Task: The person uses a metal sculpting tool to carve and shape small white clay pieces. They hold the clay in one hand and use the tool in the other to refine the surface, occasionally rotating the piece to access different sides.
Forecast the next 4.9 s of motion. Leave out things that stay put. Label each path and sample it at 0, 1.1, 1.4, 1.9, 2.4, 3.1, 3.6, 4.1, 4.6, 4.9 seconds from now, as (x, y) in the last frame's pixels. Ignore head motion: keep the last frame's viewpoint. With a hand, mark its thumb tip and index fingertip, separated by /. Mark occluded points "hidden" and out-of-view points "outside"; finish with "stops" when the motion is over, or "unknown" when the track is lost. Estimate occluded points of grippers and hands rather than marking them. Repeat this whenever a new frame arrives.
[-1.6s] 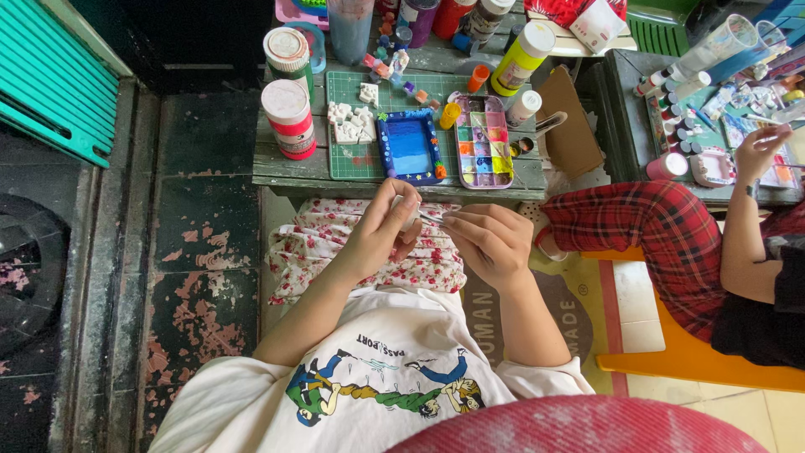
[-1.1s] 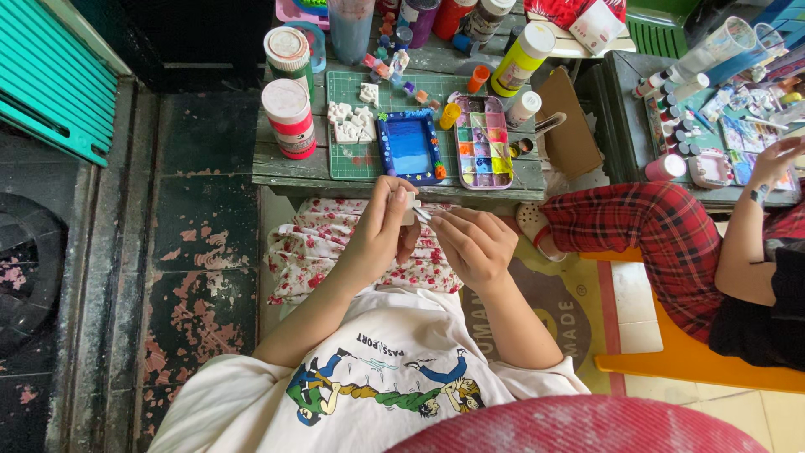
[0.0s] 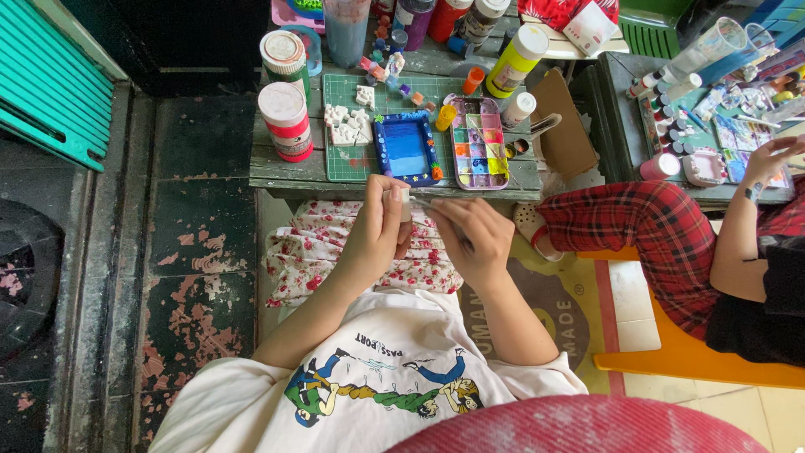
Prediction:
small white clay figure: (404, 201) (408, 209) (418, 213) (407, 201) (404, 199) (401, 209) (400, 209) (400, 202) stops
folded grey sandpaper tool: (438, 214) (486, 221) (486, 224) (487, 237) (469, 248) (449, 239) (412, 232) (403, 224) (475, 225) (493, 222)
left hand: (398, 193)/(406, 195) (397, 195)/(427, 194) (401, 205)/(434, 182) (412, 216)/(407, 186) (404, 211)/(402, 180) (389, 199)/(418, 199) (384, 201)/(409, 200) (384, 194)/(410, 192) (410, 204)/(420, 199) (404, 202)/(419, 199)
right hand: (433, 208)/(442, 201) (473, 209)/(488, 198) (474, 213)/(487, 202) (482, 224)/(497, 213) (464, 232)/(477, 220) (429, 237)/(439, 220) (418, 238)/(415, 230) (414, 232)/(412, 226) (463, 212)/(477, 203) (489, 206)/(504, 198)

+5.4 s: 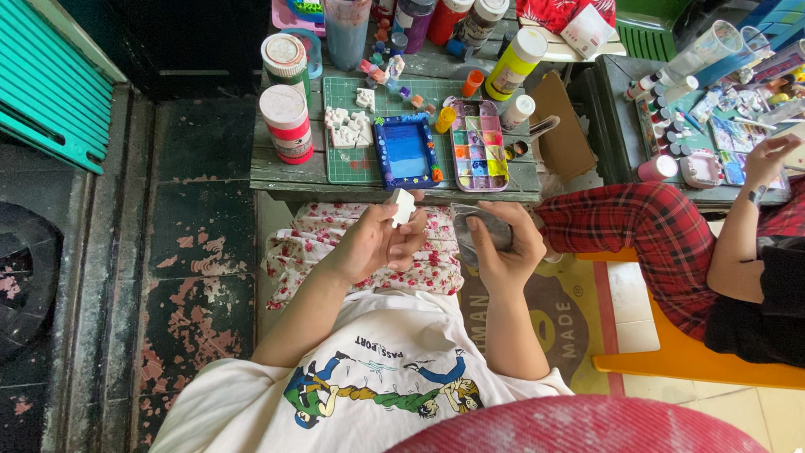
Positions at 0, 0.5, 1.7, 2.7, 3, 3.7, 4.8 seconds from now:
small white clay figure: (401, 206) (381, 195) (383, 202) (390, 202) (394, 206) (393, 209) (399, 211)
folded grey sandpaper tool: (484, 233) (465, 242) (456, 236) (452, 242) (443, 244) (452, 238) (476, 238)
left hand: (395, 203)/(424, 201) (393, 203)/(392, 179) (387, 199)/(391, 197) (376, 189)/(399, 194) (382, 195)/(399, 198) (387, 203)/(401, 202) (393, 194)/(422, 192)
right hand: (473, 218)/(487, 206) (452, 231)/(465, 219) (451, 216)/(462, 207) (445, 230)/(457, 220) (432, 230)/(445, 221) (437, 224)/(447, 209) (466, 225)/(481, 216)

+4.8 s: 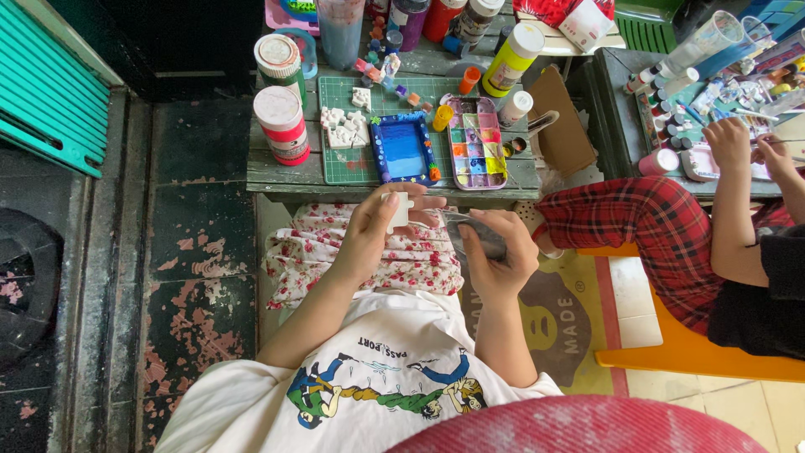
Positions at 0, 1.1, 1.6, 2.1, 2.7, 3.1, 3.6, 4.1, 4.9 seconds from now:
small white clay figure: (398, 210) (398, 209) (403, 215) (410, 212) (412, 210) (412, 210) (404, 223) (407, 229) (392, 204)
folded grey sandpaper tool: (475, 237) (450, 242) (492, 244) (440, 237) (440, 242) (439, 242) (487, 236) (420, 227) (495, 230)
left hand: (391, 193)/(420, 191) (403, 200)/(414, 193) (394, 192)/(420, 201) (395, 216)/(410, 182) (391, 218)/(415, 197) (392, 215)/(415, 198) (390, 195)/(418, 219) (396, 199)/(414, 225) (379, 181)/(413, 188)
right hand: (465, 223)/(480, 214) (451, 242)/(460, 232) (477, 229)/(491, 220) (428, 220)/(434, 207) (426, 226)/(434, 215) (425, 227)/(432, 215) (475, 220)/(488, 207) (430, 236)/(431, 224) (486, 219)/(500, 209)

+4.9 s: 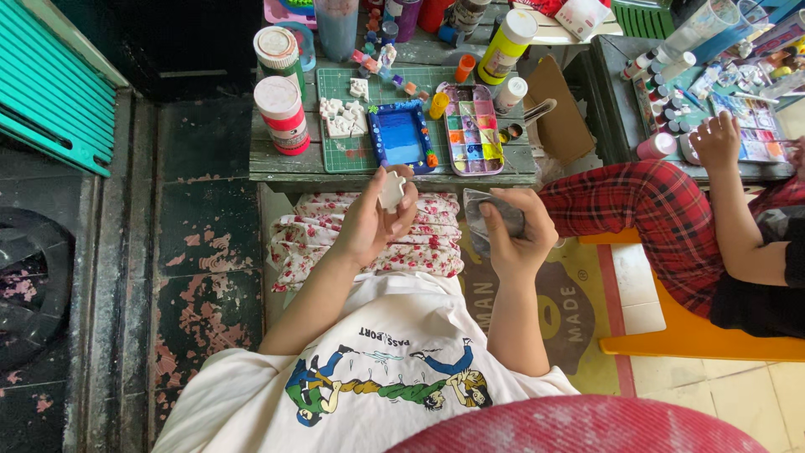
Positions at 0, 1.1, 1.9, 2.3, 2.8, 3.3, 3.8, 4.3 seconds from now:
small white clay figure: (391, 191) (410, 211) (402, 201) (400, 205) (407, 211) (407, 201) (404, 199) (389, 199)
folded grey sandpaper tool: (493, 214) (428, 245) (444, 239) (450, 228) (452, 216) (462, 222) (426, 240) (420, 242)
left hand: (379, 169)/(411, 175) (408, 198)/(395, 150) (396, 202)/(396, 186) (390, 206)/(390, 192) (388, 216)/(392, 199) (394, 220)/(398, 209) (397, 215)/(398, 201) (387, 212)/(389, 173)
right hand: (484, 204)/(498, 193) (415, 241)/(426, 230) (449, 228)/(458, 222) (449, 224)/(460, 218) (446, 220)/(458, 214) (451, 210)/(459, 194) (419, 228)/(422, 216) (420, 233)/(427, 222)

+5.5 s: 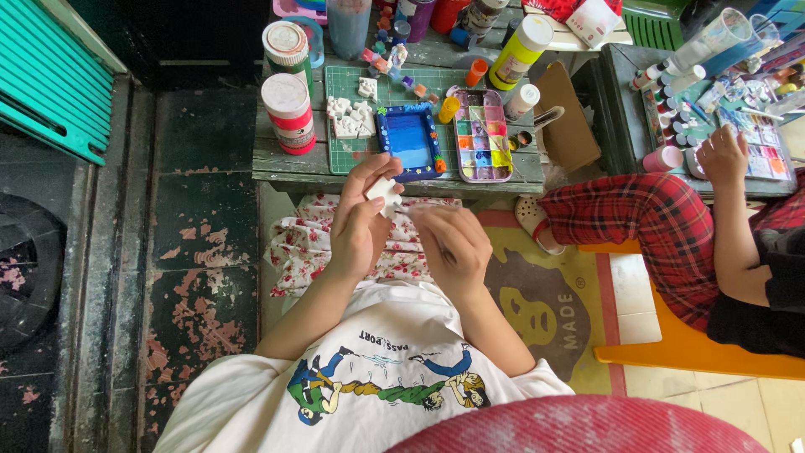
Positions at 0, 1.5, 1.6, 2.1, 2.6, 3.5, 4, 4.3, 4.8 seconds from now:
small white clay figure: (384, 194) (379, 192) (377, 194) (381, 184) (395, 158) (345, 97) (344, 89) stops
flat white clay piece: (367, 88) (367, 88) (367, 88) (367, 88) (367, 88) (367, 88) (373, 89) (393, 76) (394, 114)
folded grey sandpaper tool: (438, 244) (419, 254) (416, 258) (402, 251) (431, 230) (470, 237) (466, 234) (462, 228) (439, 220)
left hand: (380, 204)/(386, 156) (371, 192)/(373, 151) (370, 189)/(369, 155) (387, 191)/(390, 162) (393, 181)/(399, 146) (333, 96)/(338, 94) (365, 120)/(366, 89) (388, 116)/(393, 103) (377, 152)/(397, 136)
right hand: (419, 220)/(421, 211) (405, 253)/(407, 242) (402, 263)/(406, 250) (400, 232)/(402, 222) (433, 186)/(426, 182) (484, 196)/(481, 188) (480, 194)/(477, 189) (479, 189)/(475, 182) (453, 190)/(451, 181)

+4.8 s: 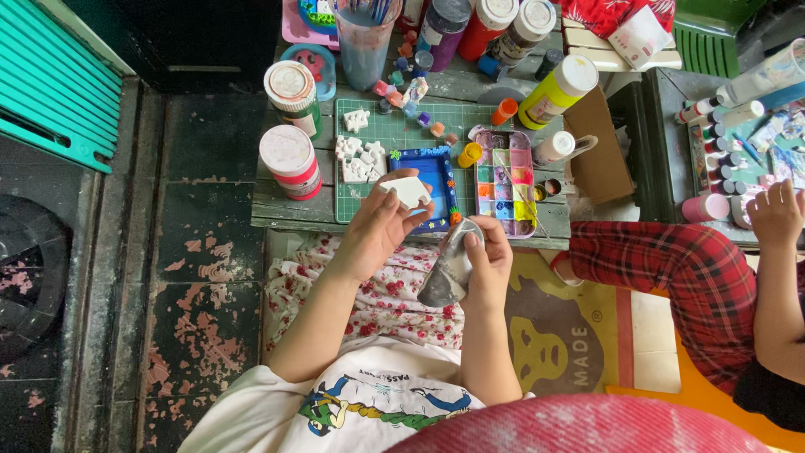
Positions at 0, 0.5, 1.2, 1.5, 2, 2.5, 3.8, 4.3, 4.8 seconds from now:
flat white clay piece: (406, 193) (408, 238) (404, 244) (403, 243) (405, 245) (412, 257) (409, 274) (393, 292) (386, 295)
folded grey sandpaper tool: (452, 267) (452, 274) (442, 284) (442, 273) (449, 272) (454, 274) (449, 264) (436, 275) (438, 276)
left hand: (388, 197)/(412, 176) (400, 237)/(413, 194) (395, 236)/(412, 195) (395, 235)/(410, 194) (397, 236)/(414, 195) (409, 248)/(417, 204) (403, 254)/(408, 207) (388, 251)/(394, 203) (377, 249)/(394, 201)
right hand: (469, 236)/(468, 225) (440, 251)/(443, 245) (430, 257)/(433, 255) (438, 253)/(438, 246) (440, 247)/(443, 241) (446, 243)/(449, 237) (440, 244)/(446, 237) (429, 253)/(431, 247) (437, 266)/(437, 260)

